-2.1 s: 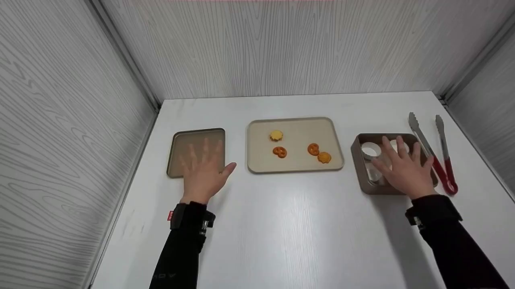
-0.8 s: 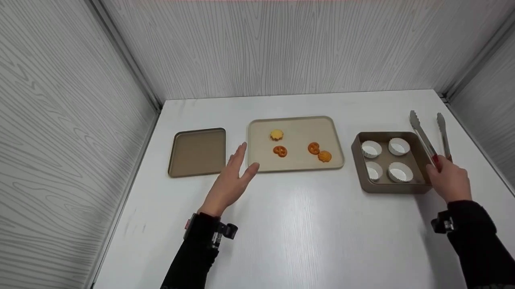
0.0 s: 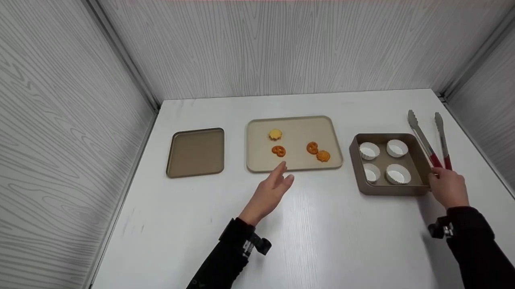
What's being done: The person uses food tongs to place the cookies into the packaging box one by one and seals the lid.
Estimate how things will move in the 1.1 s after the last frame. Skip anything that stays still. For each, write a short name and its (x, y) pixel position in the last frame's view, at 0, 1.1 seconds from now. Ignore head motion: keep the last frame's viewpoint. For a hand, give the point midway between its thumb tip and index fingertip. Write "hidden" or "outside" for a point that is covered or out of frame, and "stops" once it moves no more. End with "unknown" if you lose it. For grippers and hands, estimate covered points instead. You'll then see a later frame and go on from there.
square metal box with paper cups: (391, 164) (363, 177)
left hand: (285, 165) (317, 174)
right hand: (427, 168) (402, 178)

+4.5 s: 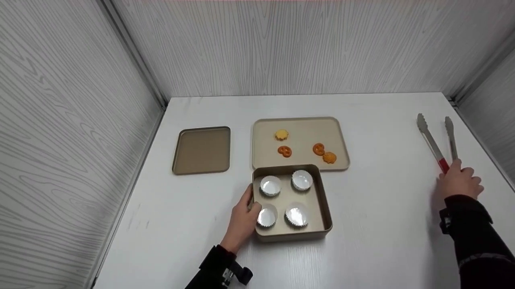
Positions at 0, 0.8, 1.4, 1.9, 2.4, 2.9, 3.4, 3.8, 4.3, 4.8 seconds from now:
red-handled metal tongs: (445, 154) (443, 154) (432, 141) (416, 131) (386, 145) (378, 159) (375, 166) stops
right hand: (445, 166) (447, 172) (437, 158) (429, 151) (409, 159) (403, 170) (399, 175) stops

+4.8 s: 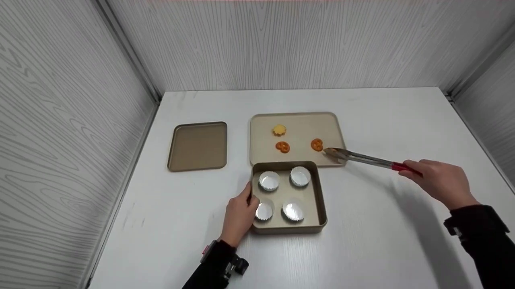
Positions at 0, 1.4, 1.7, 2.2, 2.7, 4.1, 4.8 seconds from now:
red-handled metal tongs: (375, 161) (361, 165) (356, 170) (349, 174) (346, 175) stops
round orange fluted cookie: (329, 151) (315, 155) (310, 163) (302, 171) (301, 174) (298, 174) (295, 179)
right hand: (399, 169) (393, 170) (387, 173) (375, 174) (372, 172) (370, 172) (375, 173)

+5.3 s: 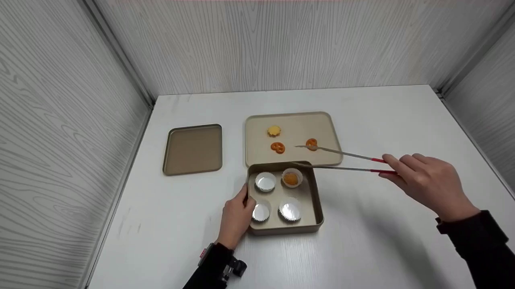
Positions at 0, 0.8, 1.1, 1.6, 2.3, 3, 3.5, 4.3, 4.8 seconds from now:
red-handled metal tongs: (350, 162) (360, 149) (361, 151) (357, 158) stops
right hand: (380, 161) (384, 158) (383, 163) (379, 170) (373, 170) stops

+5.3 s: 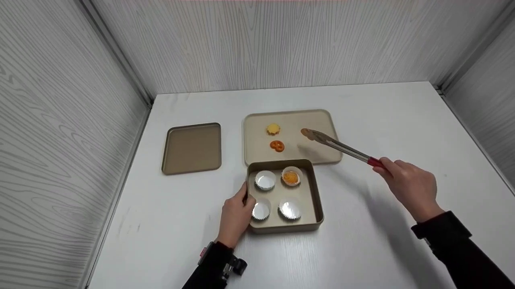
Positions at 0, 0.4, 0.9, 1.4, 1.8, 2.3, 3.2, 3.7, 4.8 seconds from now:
red-handled metal tongs: (356, 154) (345, 157) (326, 171) (319, 179) (317, 180) (316, 181) (317, 183) (322, 177) (332, 155)
pretzel-shaped cookie: (307, 133) (293, 136) (270, 161) (266, 172) (265, 174) (266, 176) stops
right hand: (375, 164) (366, 165) (351, 174) (344, 178) (341, 178) (338, 179) (340, 179) (346, 175) (355, 162)

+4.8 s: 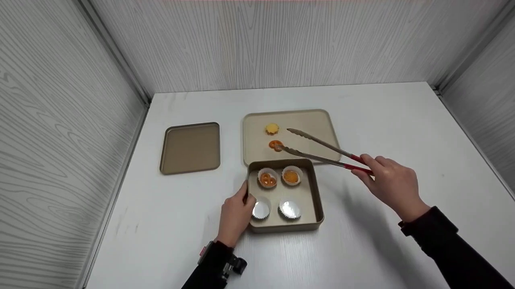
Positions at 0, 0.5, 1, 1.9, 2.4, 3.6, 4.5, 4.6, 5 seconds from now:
red-handled metal tongs: (332, 155) (330, 153) (322, 151) (320, 153) (319, 153) (333, 159) (338, 177) (339, 180) (342, 189)
pretzel-shaped cookie: (276, 145) (276, 145) (276, 145) (275, 144) (276, 145) (280, 146) (285, 172) (285, 177) (288, 191)
right hand: (354, 162) (351, 160) (341, 158) (334, 158) (335, 159) (351, 165) (367, 180) (368, 181) (372, 186)

